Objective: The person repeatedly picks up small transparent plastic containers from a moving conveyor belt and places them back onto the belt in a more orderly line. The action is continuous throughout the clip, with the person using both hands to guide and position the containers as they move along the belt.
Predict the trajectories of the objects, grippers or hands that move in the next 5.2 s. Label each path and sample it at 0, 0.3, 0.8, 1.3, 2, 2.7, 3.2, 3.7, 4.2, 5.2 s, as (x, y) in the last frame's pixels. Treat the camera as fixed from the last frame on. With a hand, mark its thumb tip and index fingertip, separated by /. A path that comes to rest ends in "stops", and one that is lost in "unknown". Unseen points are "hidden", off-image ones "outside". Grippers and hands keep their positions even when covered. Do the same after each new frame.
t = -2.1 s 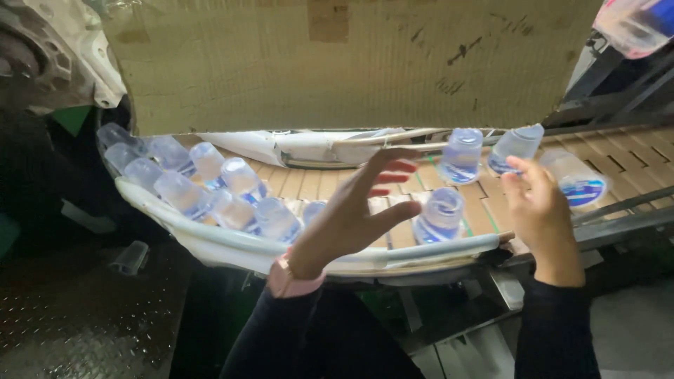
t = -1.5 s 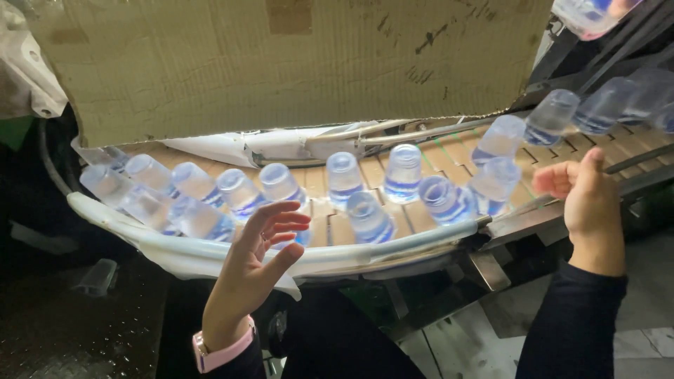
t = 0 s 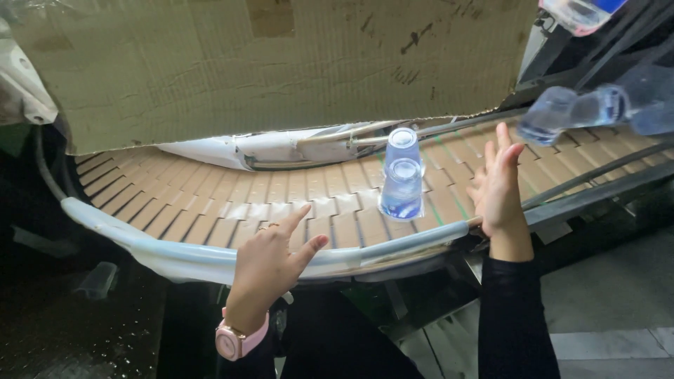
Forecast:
left hand: (328, 235)/(310, 208) (327, 238)/(310, 212) (293, 250)/(286, 219) (311, 217)/(288, 171) (357, 242)/(345, 193) (333, 245)/(320, 202) (341, 242)/(329, 201) (340, 240)/(325, 202) (253, 244)/(235, 210) (326, 166)/(362, 132)
right hand: (529, 144)/(509, 121) (496, 152)/(491, 133) (501, 158)/(479, 138) (511, 163)/(476, 144) (548, 138)/(497, 177) (582, 135)/(556, 117) (548, 129)/(514, 106) (510, 139)/(471, 109) (438, 182)/(446, 155) (423, 200)/(418, 188)

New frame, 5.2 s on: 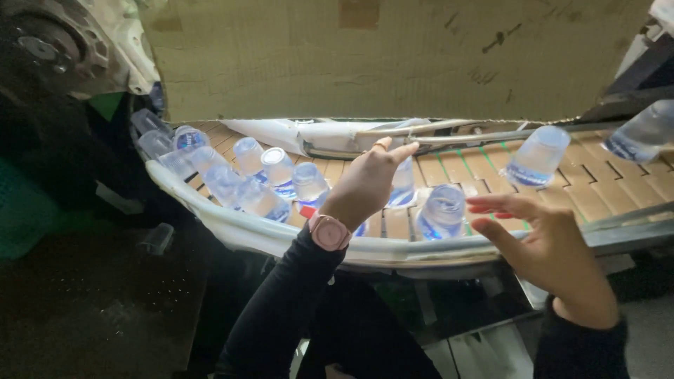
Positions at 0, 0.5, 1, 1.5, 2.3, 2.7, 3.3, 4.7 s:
clear plastic water cup: hidden hidden hidden hidden (367, 206) (410, 172) (410, 172) hidden
clear plastic water cup: hidden hidden (457, 201) (508, 192) (522, 187) (518, 153) (634, 126) hidden
clear plastic water cup: hidden hidden (468, 211) (468, 211) (468, 211) (468, 211) (475, 191) hidden
left hand: (374, 173)/(414, 142) (366, 245)/(362, 197) (335, 241)/(327, 195) (358, 228)/(351, 188) (392, 210)/(376, 202) (376, 181)/(368, 168) (351, 211)/(345, 165) (365, 242)/(369, 212)
right hand: (472, 221)/(468, 208) (625, 154)/(592, 127) outside (545, 151)/(519, 139) (500, 193)/(502, 181) (505, 196)/(484, 170) (463, 211)/(501, 202) outside

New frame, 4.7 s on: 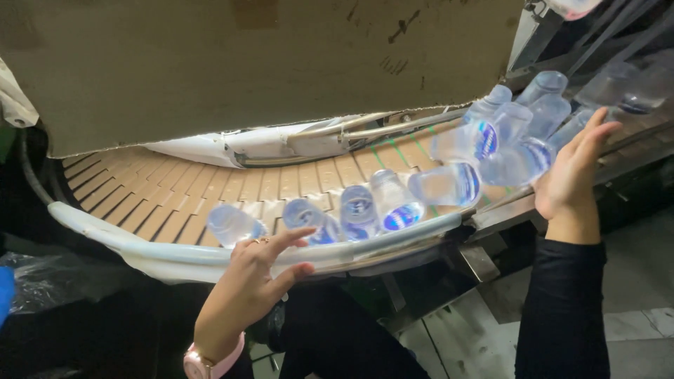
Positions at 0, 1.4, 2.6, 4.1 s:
left hand: (312, 266)/(314, 230) (324, 234)/(301, 203) (315, 248)/(309, 249) (290, 222)/(256, 168)
right hand: (621, 133)/(603, 104) (422, 181)/(415, 172) (575, 117)/(547, 134) (433, 165)/(459, 127)

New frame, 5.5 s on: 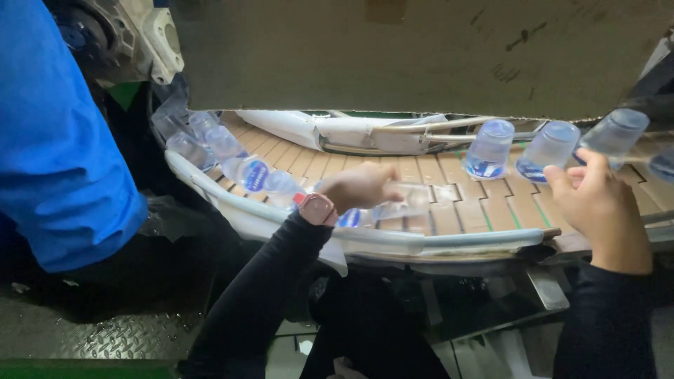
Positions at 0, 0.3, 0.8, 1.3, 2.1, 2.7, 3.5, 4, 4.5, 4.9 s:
clear plastic water cup: (402, 202) (468, 168) (583, 153) hidden hidden hidden hidden hidden hidden hidden
clear plastic water cup: hidden hidden hidden hidden hidden hidden (384, 161) (509, 169) hidden hidden
clear plastic water cup: hidden hidden hidden hidden hidden hidden (411, 206) (567, 177) hidden hidden
left hand: (401, 198)/(397, 190) (463, 175)/(457, 137) (353, 261)/(354, 212) (343, 263)/(342, 220) (394, 234)/(379, 204) (398, 230)/(370, 196) (346, 177)/(374, 151) (351, 191)/(340, 140) (351, 202)/(340, 155) (452, 218)/(433, 192)
right hand: (550, 174)/(582, 157) (487, 193)/(473, 158) outside outside outside/(664, 152) (629, 169)/(617, 149) (577, 161)/(565, 132) (572, 199)/(562, 156) (621, 148)/(616, 120) (484, 165)/(482, 144)

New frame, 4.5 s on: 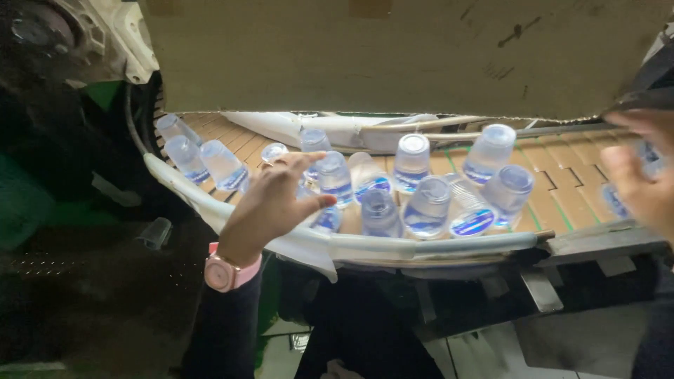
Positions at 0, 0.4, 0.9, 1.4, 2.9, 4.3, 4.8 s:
clear plastic water cup: hidden hidden (341, 170) (406, 180) hidden hidden hidden
clear plastic water cup: hidden hidden (583, 195) (486, 183) hidden hidden hidden
clear plastic water cup: hidden hidden hidden hidden hidden (318, 206) (301, 189)
clear plastic water cup: hidden hidden hidden hidden hidden (487, 219) (426, 185)
left hand: (337, 204)/(325, 155) (443, 220)/(423, 192) (324, 172)/(346, 147) (407, 197)/(419, 172) (282, 212)/(262, 173) (345, 224)/(347, 195) (300, 188)/(311, 175)
right hand: (616, 144)/(611, 116) (475, 163)/(473, 141) (559, 200)/(627, 157) (487, 196)/(521, 180) unknown

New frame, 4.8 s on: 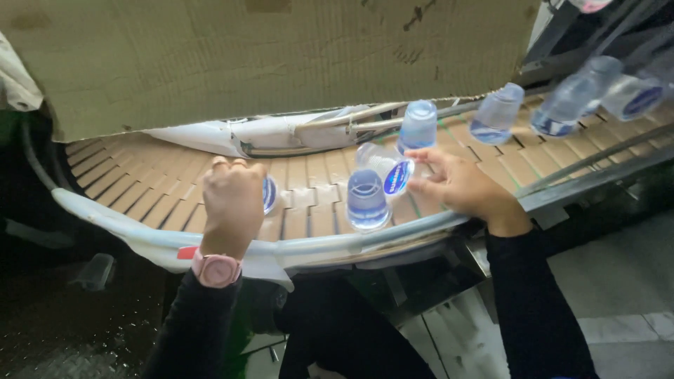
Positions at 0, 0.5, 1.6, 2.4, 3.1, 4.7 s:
clear plastic water cup: (258, 194) (290, 180) hidden hidden hidden hidden
clear plastic water cup: (383, 169) (379, 186) hidden hidden hidden hidden
left hand: (257, 193)/(266, 178) (311, 211)/(313, 186) (329, 184)/(315, 114) (266, 244)/(250, 197) (328, 236)/(324, 208) (271, 206)/(240, 169)
right hand: (411, 176)/(412, 153) (404, 205)/(406, 183) (418, 195)/(410, 191) (553, 118)/(507, 128) (555, 118)/(543, 93) (534, 89)/(537, 99)

